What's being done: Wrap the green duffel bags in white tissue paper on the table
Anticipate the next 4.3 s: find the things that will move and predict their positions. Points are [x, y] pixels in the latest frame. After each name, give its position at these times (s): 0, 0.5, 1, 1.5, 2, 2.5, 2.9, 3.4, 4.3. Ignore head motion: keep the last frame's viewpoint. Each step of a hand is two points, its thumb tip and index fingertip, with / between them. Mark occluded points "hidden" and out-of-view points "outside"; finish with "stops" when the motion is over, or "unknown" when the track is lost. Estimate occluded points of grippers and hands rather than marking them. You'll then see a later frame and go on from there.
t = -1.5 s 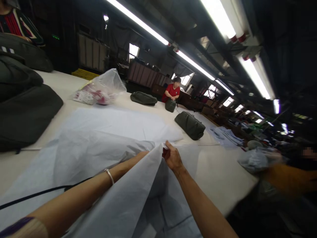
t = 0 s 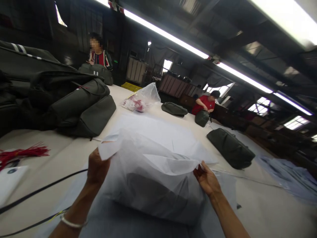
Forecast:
green duffel bag: [156, 193] [149, 178] stops
white tissue paper wrap: [154, 175] [147, 174] [153, 166] [165, 170] [163, 167] [170, 170] [168, 170] [166, 170] [168, 174]
left hand: [111, 148]/[112, 149] [116, 137]/[113, 133] [196, 160]/[192, 156] [195, 174]/[198, 174] [189, 157]/[185, 157] [190, 157]/[187, 159] [191, 157]/[187, 158] [190, 155]/[187, 155] [197, 172]/[194, 163]
right hand: [199, 162]/[201, 163] [199, 161]/[200, 163] [199, 159]/[196, 159] [199, 161]/[198, 159] [210, 165]/[208, 162] [244, 210]/[240, 218] [243, 201]/[246, 200] [192, 165]/[190, 155] [222, 177]/[220, 178]

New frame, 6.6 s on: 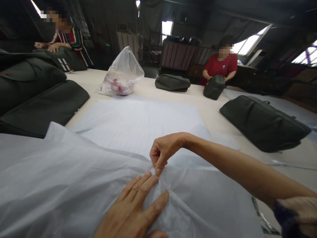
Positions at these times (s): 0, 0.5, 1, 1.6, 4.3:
white tissue paper wrap: [114, 192] [126, 177] [116, 189] [62, 212] [22, 225]
right hand: [159, 181]/[160, 170] [156, 179]/[151, 168] [159, 171]/[147, 156] [143, 195]/[148, 168] [55, 157]/[64, 158]

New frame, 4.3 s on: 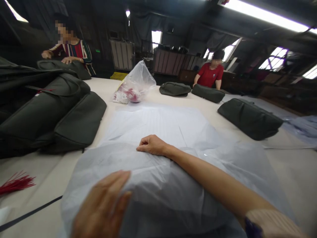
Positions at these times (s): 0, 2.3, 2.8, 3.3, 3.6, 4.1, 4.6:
white tissue paper wrap: [151, 188] hidden hidden [204, 194] [188, 195] [159, 179] [159, 174]
right hand: [136, 152]/[139, 153] [264, 175]/[268, 180] [279, 187]/[284, 193] unknown

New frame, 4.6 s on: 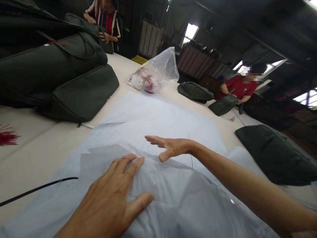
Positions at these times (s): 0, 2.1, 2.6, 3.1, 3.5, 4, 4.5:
green duffel bag: [158, 212] hidden outside outside outside stops
white tissue paper wrap: [161, 198] hidden outside outside outside stops
white tissue paper wrap: [158, 122] [158, 122] [158, 122] [158, 122] [158, 122] [158, 122] [171, 199]
left hand: [146, 191]/[142, 160] outside outside outside/[224, 228] outside outside/[166, 219] outside

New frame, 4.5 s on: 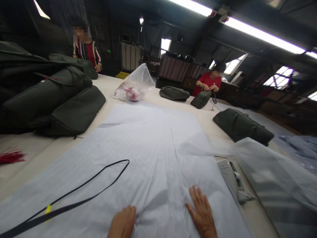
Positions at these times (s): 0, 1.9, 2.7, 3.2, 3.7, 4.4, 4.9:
white tissue paper wrap: [149, 169] [147, 163] [144, 158] [151, 152] [150, 152] [151, 141] [151, 142]
left hand: [125, 217]/[133, 216] [140, 212]/[149, 193] [178, 186]/[181, 171] [183, 154]/[188, 147] [167, 140]/[167, 142] [167, 139]/[168, 141] [157, 134]/[157, 130]
right hand: [187, 205]/[190, 190] [189, 206]/[191, 191] [193, 225]/[185, 213] unknown

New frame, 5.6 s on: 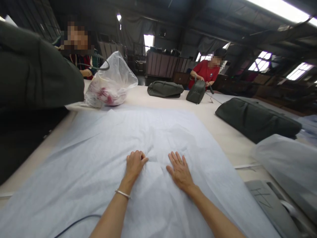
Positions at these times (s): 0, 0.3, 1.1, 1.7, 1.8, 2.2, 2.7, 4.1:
white tissue paper wrap: [139, 169] [141, 174] [141, 178] [143, 180] [143, 182] [143, 185] [142, 188] [139, 187]
left hand: [146, 157]/[144, 159] [144, 163]/[141, 166] [137, 168]/[136, 173] [144, 188]/[141, 198] [144, 189]/[142, 199] [146, 191]/[144, 197] [133, 211]/[133, 215] outside/[144, 237]

